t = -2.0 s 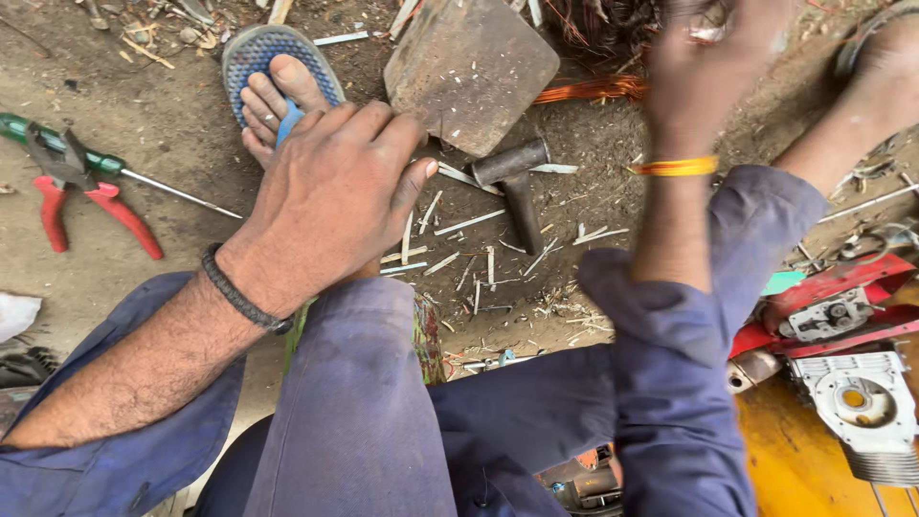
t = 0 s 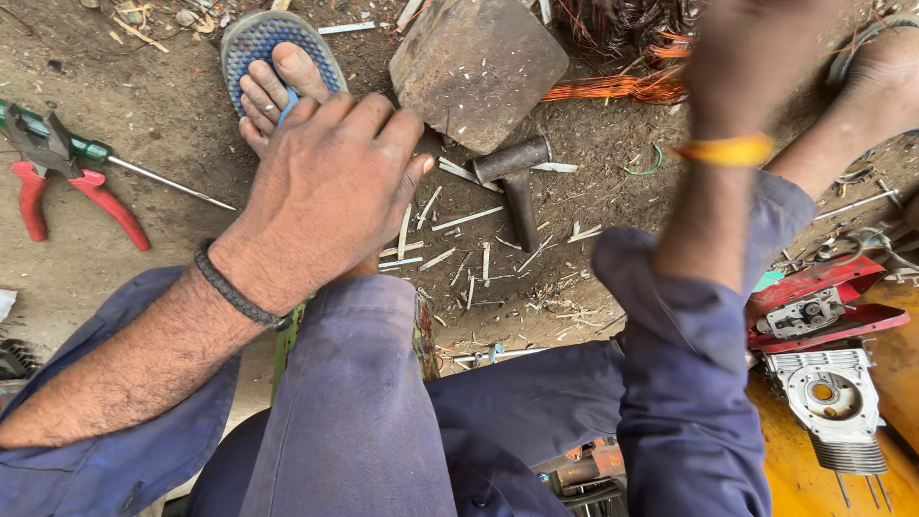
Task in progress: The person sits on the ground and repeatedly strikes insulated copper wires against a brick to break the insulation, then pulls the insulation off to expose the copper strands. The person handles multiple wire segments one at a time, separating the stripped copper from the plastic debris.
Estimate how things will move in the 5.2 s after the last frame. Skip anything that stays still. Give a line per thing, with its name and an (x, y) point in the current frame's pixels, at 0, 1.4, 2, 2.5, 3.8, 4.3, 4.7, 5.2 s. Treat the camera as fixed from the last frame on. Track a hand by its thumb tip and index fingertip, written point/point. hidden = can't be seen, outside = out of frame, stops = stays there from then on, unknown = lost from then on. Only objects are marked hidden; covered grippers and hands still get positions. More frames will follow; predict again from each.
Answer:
copper wire bundle with white insulation: hidden (627, 90) (636, 103) (588, 98) (586, 103) (572, 109) (566, 109) (527, 108)
left hand: (424, 168)/(408, 130) (596, 159)/(591, 174) (631, 183)/(612, 129) (580, 155)/(569, 182) (529, 165)/(525, 197) (500, 142)/(513, 168) (490, 143)/(468, 150) (538, 239)/(541, 198)

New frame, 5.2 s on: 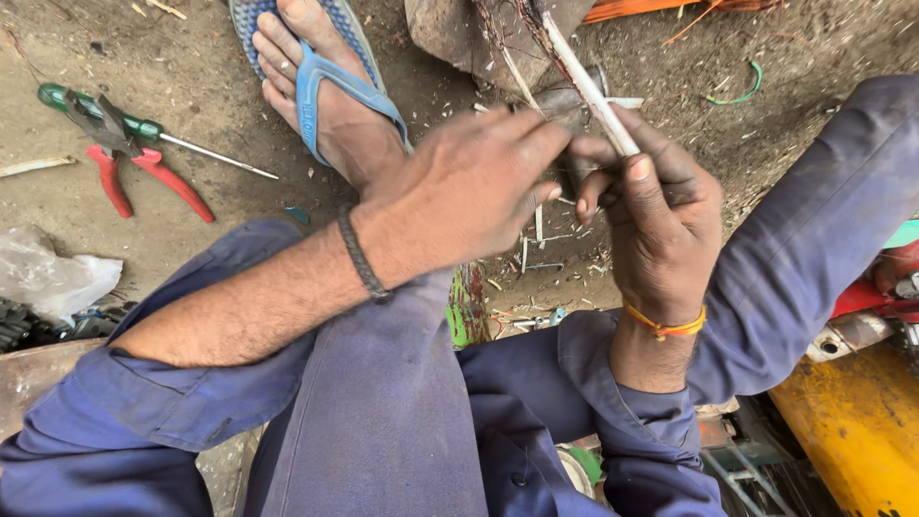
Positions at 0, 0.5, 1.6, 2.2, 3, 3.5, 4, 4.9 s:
metal hammer: (572, 112) (572, 112) (572, 112) (572, 112) (572, 112) (572, 112) (581, 115) (532, 78)
copper wire bundle with white insulation: (538, 29) (532, 46) (591, 241) (623, 199) (625, 36) (507, 26) (453, 22) (468, 26)
left hand: (558, 198)/(559, 146) (496, 33)/(433, 73) (602, 277)/(601, 248) (631, 226)/(571, 182) (623, 46)/(581, 34) unknown
right hand: (643, 158)/(623, 116) (676, 158)/(658, 141) (894, 181)/(889, 146) (881, 202)/(781, 214) (669, 113)/(660, 85) (649, 120)/(642, 103) (566, 143)/(608, 117) (525, 117)/(545, 126)

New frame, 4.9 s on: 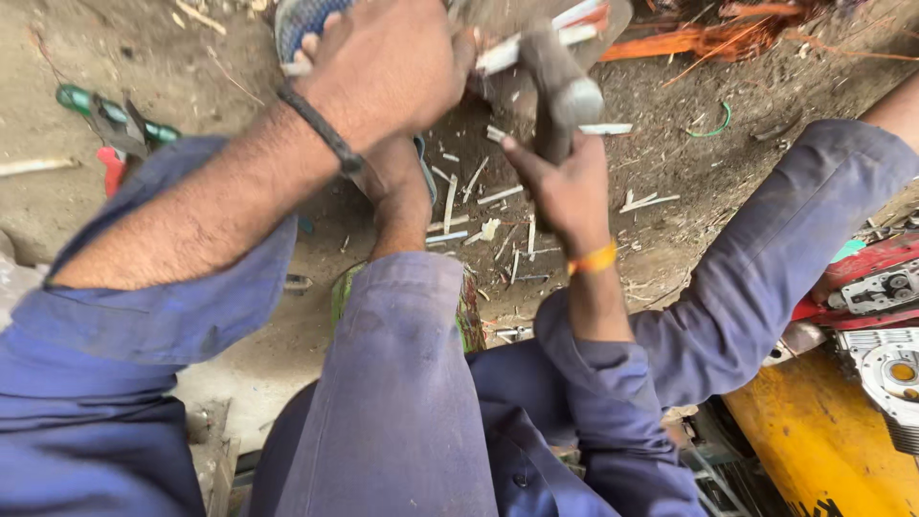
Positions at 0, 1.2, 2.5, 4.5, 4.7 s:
metal hammer: (557, 101) (533, 119) (579, 118) (655, 137) (590, 140)
copper wire bundle with white insulation: (481, 57) (473, 43) (482, 55) (485, 26) (445, 54)
left hand: (469, 41)/(426, 37) (526, 51)/(462, 35) (528, 117)/(461, 48) (426, 33)/(410, 47) (426, 77)/(398, 55)
right hand: (526, 140)/(543, 149) (501, 150)/(523, 171) (521, 132)/(537, 110) (594, 166)/(601, 179) (587, 164)/(641, 148)

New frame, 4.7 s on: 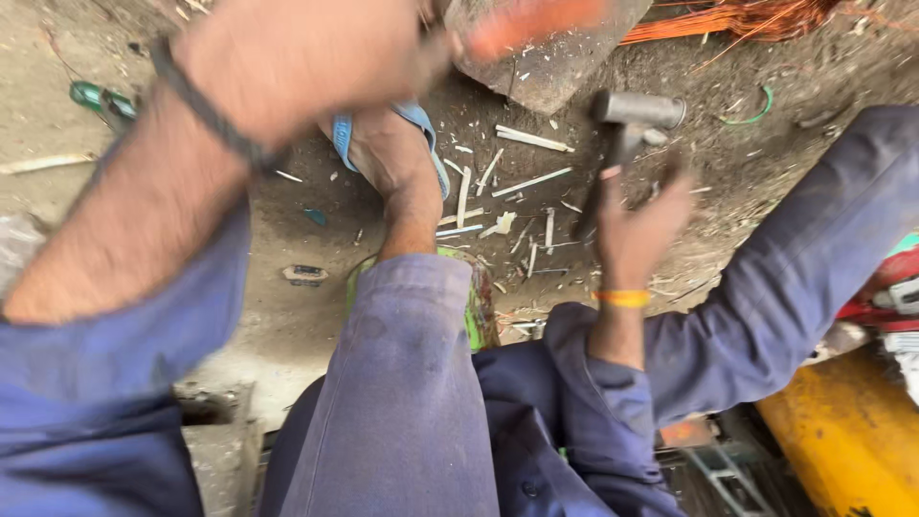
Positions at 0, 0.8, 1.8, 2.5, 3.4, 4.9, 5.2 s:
metal hammer: (626, 138) (620, 132) (620, 132) (617, 126) (763, 212) (679, 266) (665, 206)
copper wire bundle with white insulation: (467, 40) (554, 78) (333, 133) (419, 42) (426, 51) (430, 40) (438, 32)
left hand: (445, 67)/(416, 43) (562, 93)/(537, 52) (427, 25)/(406, 21) (451, 33)/(419, 55) (444, 39)/(408, 73) (449, 34)/(428, 32) (452, 31)/(413, 56)
right hand: (621, 157)/(683, 140) (479, 153)/(477, 147) (518, 61)/(567, 7) (585, 141)/(631, 137) (648, 172)/(656, 184) (576, 143)/(581, 158) (572, 167)/(585, 188)

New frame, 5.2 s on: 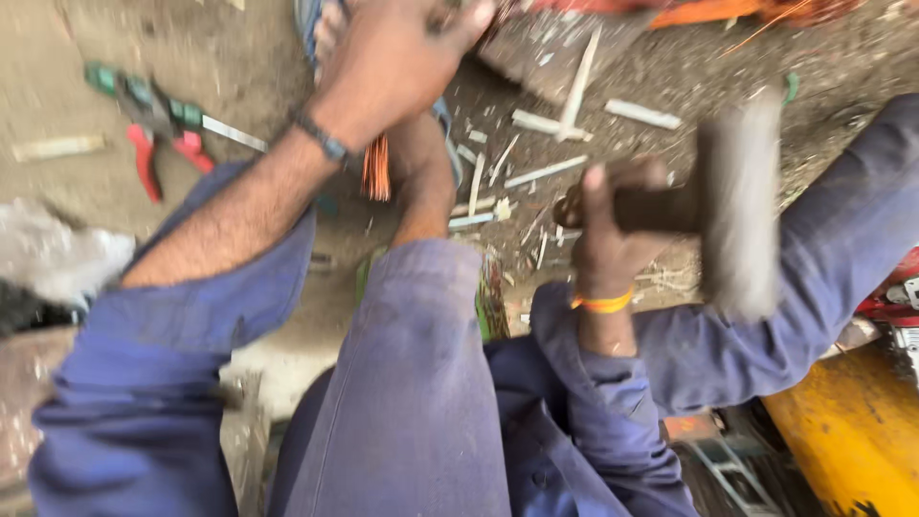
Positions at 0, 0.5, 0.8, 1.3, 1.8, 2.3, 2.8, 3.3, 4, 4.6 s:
metal hammer: (704, 210) (734, 216) (658, 105) (663, 198) (628, 170) (614, 94) (755, 218) (655, 106) (636, 68) (677, 103)
copper wire bundle with white insulation: (459, 20) (493, 25) (494, 31) (507, 20) (504, 21) (501, 23) (498, 51) (489, 57) (485, 53) (530, 68)
left hand: (474, 20)/(432, 44) (484, 31)/outside (483, 29)/(457, 5) (511, 23)/(479, 11) unknown
right hand: (593, 166)/(604, 187) (615, 197)/(620, 210) (567, 136)/(582, 157) (570, 164)/(582, 181) (542, 131)/(563, 158) (541, 129)/(570, 145) (623, 154)/(634, 177) (590, 120)/(613, 135) (580, 113)/(595, 130) (568, 139)/(582, 120)

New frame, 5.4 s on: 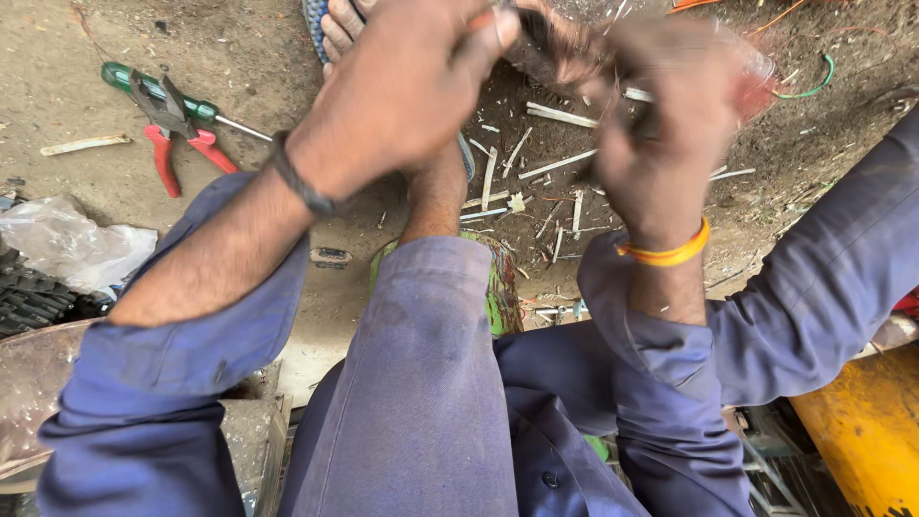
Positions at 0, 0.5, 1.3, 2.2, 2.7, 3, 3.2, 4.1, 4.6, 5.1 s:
metal hammer: (699, 77) (701, 75) (819, 254) (729, 137) (644, 65) (629, 78) (628, 60) (631, 93) (617, 73) (693, 92)
copper wire bundle with white insulation: (560, 50) (516, 24) (543, 62) (538, 37) (519, 22) (508, 18) (514, 27) (536, 43) (543, 46) (552, 27)
left hand: (508, 22)/(475, 43) (497, 31)/(494, 91) (522, 57)/(518, 116) (507, 38)/(507, 105) (498, 34)/(495, 97) (497, 22)/(490, 90) (505, 25)/(492, 96) (537, 99)/(538, 128) (546, 96)/(548, 119) (554, 83)/(549, 106)
right hand: (608, 83)/(625, 58) (607, 126)/(652, 130) (675, 191)/(669, 204) (615, 101)/(629, 130) (593, 103)/(617, 116) (592, 104)/(615, 101) (584, 102)/(617, 120) (570, 137)/(589, 156) (579, 136)/(600, 142) (613, 122)/(641, 127)

